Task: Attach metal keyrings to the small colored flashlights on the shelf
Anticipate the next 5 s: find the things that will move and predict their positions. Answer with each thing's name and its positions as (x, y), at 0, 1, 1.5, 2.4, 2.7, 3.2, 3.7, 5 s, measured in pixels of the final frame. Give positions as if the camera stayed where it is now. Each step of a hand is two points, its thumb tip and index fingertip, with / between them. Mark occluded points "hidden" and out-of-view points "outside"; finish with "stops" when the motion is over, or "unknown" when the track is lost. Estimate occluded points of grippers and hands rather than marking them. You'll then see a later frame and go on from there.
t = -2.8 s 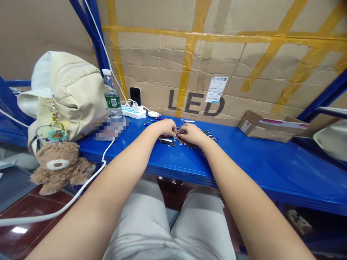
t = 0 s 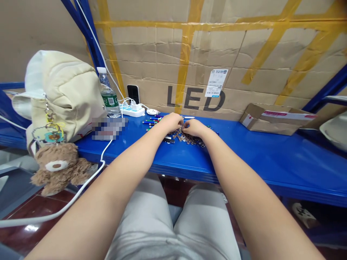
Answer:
left hand: (179, 126)/(182, 126) (180, 129)/(184, 123) (182, 127)/(187, 124) (185, 129)/(185, 129) (186, 129)/(183, 129) (183, 131)/(184, 131) (184, 126)/(184, 126) (184, 128)/(182, 129)
right hand: (182, 131)/(182, 130) (187, 130)/(186, 129) (189, 131)/(187, 132) (190, 130)/(189, 129) (187, 124)/(185, 120) (189, 126)/(187, 125) (192, 122)/(188, 120) (190, 124)/(186, 120)

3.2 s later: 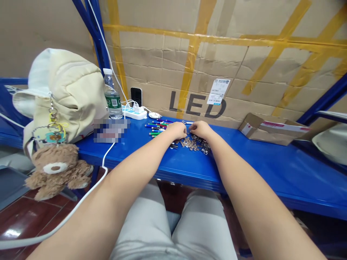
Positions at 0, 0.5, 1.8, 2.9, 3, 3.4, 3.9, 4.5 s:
left hand: (185, 136)/(186, 136) (187, 131)/(186, 132) (186, 133)/(184, 134) (166, 134)/(170, 134) (168, 135)/(171, 136) (172, 134)/(172, 135) (170, 134)/(174, 133) (171, 135)/(175, 133)
right hand: (191, 131)/(188, 130) (195, 128)/(190, 125) (192, 130)/(188, 126) (198, 134)/(192, 133) stops

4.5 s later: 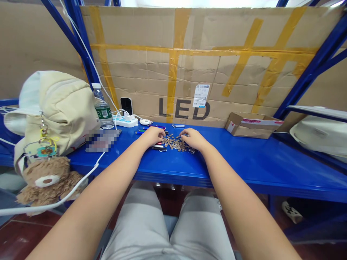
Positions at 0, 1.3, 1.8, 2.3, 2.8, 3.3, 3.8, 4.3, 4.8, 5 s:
small red flashlight: (158, 146) (161, 126) (169, 141) (169, 140) (168, 136) (168, 136) (166, 132) (168, 136) (168, 136) (167, 133)
left hand: (161, 139)/(165, 137) (165, 132)/(164, 130) (170, 146)/(172, 142) (170, 146)/(172, 142) (169, 142)/(171, 139) (169, 140)/(171, 137) (167, 137)/(168, 134) (167, 141)/(170, 138) (168, 140)/(169, 137) (166, 138)/(168, 135)
right hand: (183, 136)/(179, 136) (178, 146)/(176, 144) (174, 150)/(173, 147) (172, 150)/(172, 149) (176, 135)/(176, 134) (175, 137)/(174, 134) (175, 149)/(175, 148) (174, 135)/(174, 134) (174, 135)/(173, 133) (177, 144)/(176, 144)

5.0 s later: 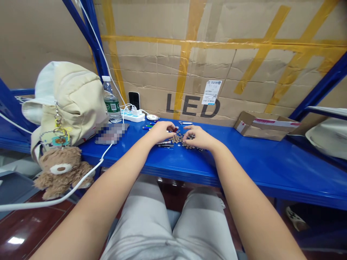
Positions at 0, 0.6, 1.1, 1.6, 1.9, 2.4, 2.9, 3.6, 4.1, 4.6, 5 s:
right hand: (185, 141)/(184, 141) (180, 145)/(180, 146) (180, 145)/(180, 147) (182, 131)/(181, 131) (186, 135)/(185, 136) (186, 144)/(185, 147) (180, 147)/(179, 145) (185, 130)/(184, 125) unknown

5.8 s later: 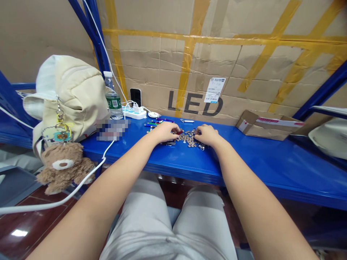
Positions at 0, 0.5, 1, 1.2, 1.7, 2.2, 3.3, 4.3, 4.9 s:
small red flashlight: (179, 132) (180, 133) (183, 132) (185, 130) (186, 129) (188, 126) (185, 125) (189, 127) (183, 123)
left hand: (178, 137)/(179, 134) (178, 138)/(180, 135) (181, 136)/(185, 134) (183, 136)/(186, 133) (185, 134)/(187, 132) (186, 131)/(190, 127) (184, 127)/(187, 126) (186, 127)/(190, 127) (184, 125)/(187, 122)
right hand: (196, 136)/(196, 136) (196, 136)/(194, 136) (189, 127)/(189, 125) (189, 128)/(188, 126) (190, 125)/(188, 125) (192, 124)/(191, 124) (189, 125)/(188, 122) (192, 127)/(195, 135) (211, 135)/(207, 134)

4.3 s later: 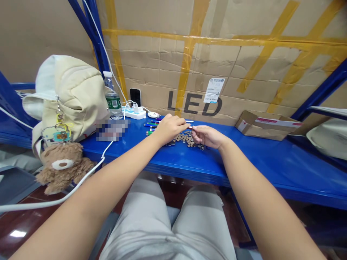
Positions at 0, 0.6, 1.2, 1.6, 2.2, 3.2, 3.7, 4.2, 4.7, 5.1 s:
small red flashlight: (188, 127) (183, 123) (184, 125) (184, 125) (184, 126) (180, 125) (179, 125) (178, 123) (181, 125) (182, 124)
metal keyring with clasp: hidden hidden hidden (205, 136) (208, 134) (189, 127) (183, 132) (183, 129) (186, 124) (187, 123)
left hand: (185, 127)/(189, 127) (184, 125)/(186, 122) (184, 127)/(187, 124) (184, 128)/(187, 125) (184, 128)/(186, 125) (185, 124)/(180, 129) (186, 125)/(179, 131) (185, 122)/(179, 130) stops
right hand: (192, 127)/(194, 135) (210, 135)/(206, 134) (208, 140)/(206, 139) (207, 139)/(205, 138) (209, 135)/(210, 139) (190, 125)/(192, 122) (182, 134)/(181, 135) (183, 131)/(184, 133) (186, 126)/(185, 131) (188, 125)/(188, 131)

